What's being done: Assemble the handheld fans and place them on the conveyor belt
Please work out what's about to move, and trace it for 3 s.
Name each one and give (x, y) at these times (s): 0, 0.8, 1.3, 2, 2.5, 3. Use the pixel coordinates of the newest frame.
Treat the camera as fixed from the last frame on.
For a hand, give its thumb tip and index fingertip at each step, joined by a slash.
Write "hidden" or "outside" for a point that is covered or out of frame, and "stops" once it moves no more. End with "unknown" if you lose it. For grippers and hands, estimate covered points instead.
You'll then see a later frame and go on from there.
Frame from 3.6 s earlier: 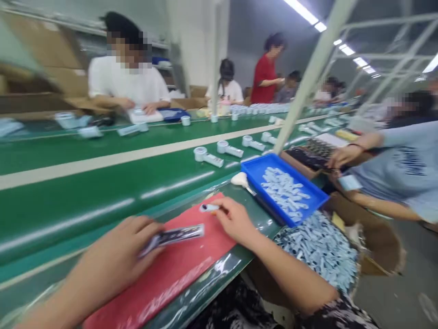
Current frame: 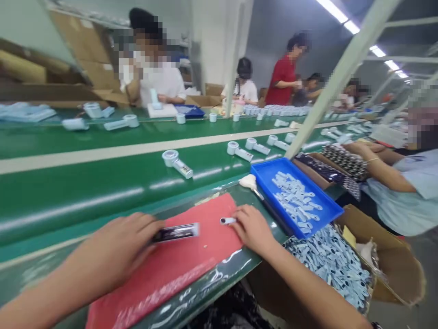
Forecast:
light blue handheld fan body: (168, 234) (174, 249) (183, 262) (192, 255) (210, 158) (210, 158)
small light blue handle cover: (229, 220) (188, 244) (194, 256) (199, 252) hidden hidden
left hand: (155, 238)/(162, 231) (183, 244)/(187, 245) (188, 266)/(192, 255) (185, 265)/(191, 251) unknown
right hand: (232, 223)/(231, 219) (193, 241)/(194, 243) (194, 264)/(187, 248) (199, 262)/(192, 239) (285, 200)/(279, 190) (274, 191)/(270, 192)

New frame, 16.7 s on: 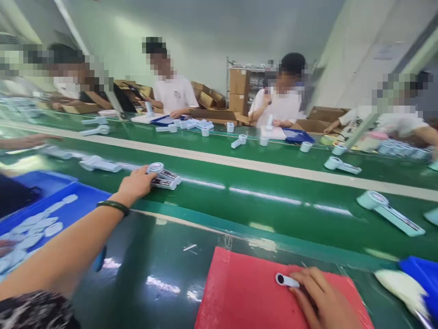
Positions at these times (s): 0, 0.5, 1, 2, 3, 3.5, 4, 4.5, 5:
light blue handheld fan body: (160, 180) (280, 300) (279, 305) outside (289, 238) (291, 207) stops
light blue handheld fan body: hidden (186, 188) (186, 188) (186, 188) hidden hidden (236, 223) (271, 299) (274, 305)
small light blue handle cover: hidden (312, 283) (284, 300) (290, 325) hidden hidden hidden hidden hidden
small light blue handle cover: hidden hidden hidden hidden hidden hidden (351, 316) (285, 294) (281, 294)
left hand: (149, 184)/(156, 178) (264, 293)/(263, 282) (282, 306)/(282, 301) outside/(285, 324) unknown

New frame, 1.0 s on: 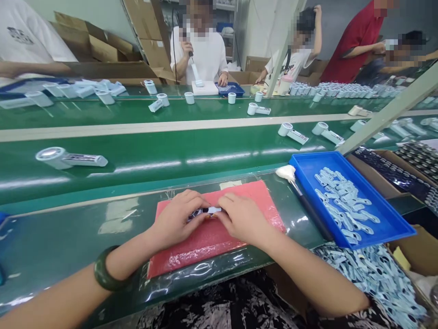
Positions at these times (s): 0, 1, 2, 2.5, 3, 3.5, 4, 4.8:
light blue handheld fan body: (201, 212) (209, 225) (207, 169) (206, 146) stops
light blue handheld fan body: (71, 159) (71, 159) hidden hidden (168, 178) (198, 212) (196, 214) (206, 223)
small light blue handle cover: (212, 210) (217, 221) hidden hidden hidden hidden hidden hidden
small light blue handle cover: hidden hidden hidden hidden (257, 200) (211, 206) (210, 208) (214, 218)
left hand: (207, 212)/(211, 211) (210, 226)/(214, 222) unknown
right hand: (217, 213)/(218, 212) (217, 227)/(209, 216) (320, 181)/(318, 175) (315, 170)/(313, 167) (259, 202)/(255, 201) (216, 210)/(215, 207) (214, 208)/(215, 210) (215, 222)/(207, 211)

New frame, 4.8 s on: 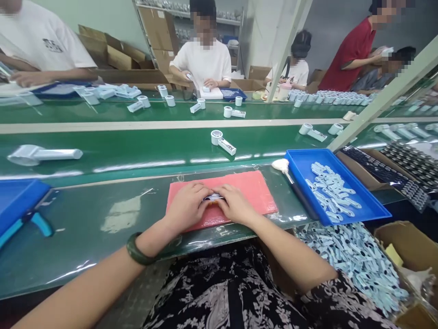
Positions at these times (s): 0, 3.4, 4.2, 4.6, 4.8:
left hand: (209, 199)/(213, 196) (386, 173)/(389, 173) (388, 178)/(387, 181) (360, 161)/(355, 160) (301, 158)/(291, 159)
right hand: (216, 200)/(209, 192) (393, 183)/(384, 184) (391, 179)/(384, 180) unknown

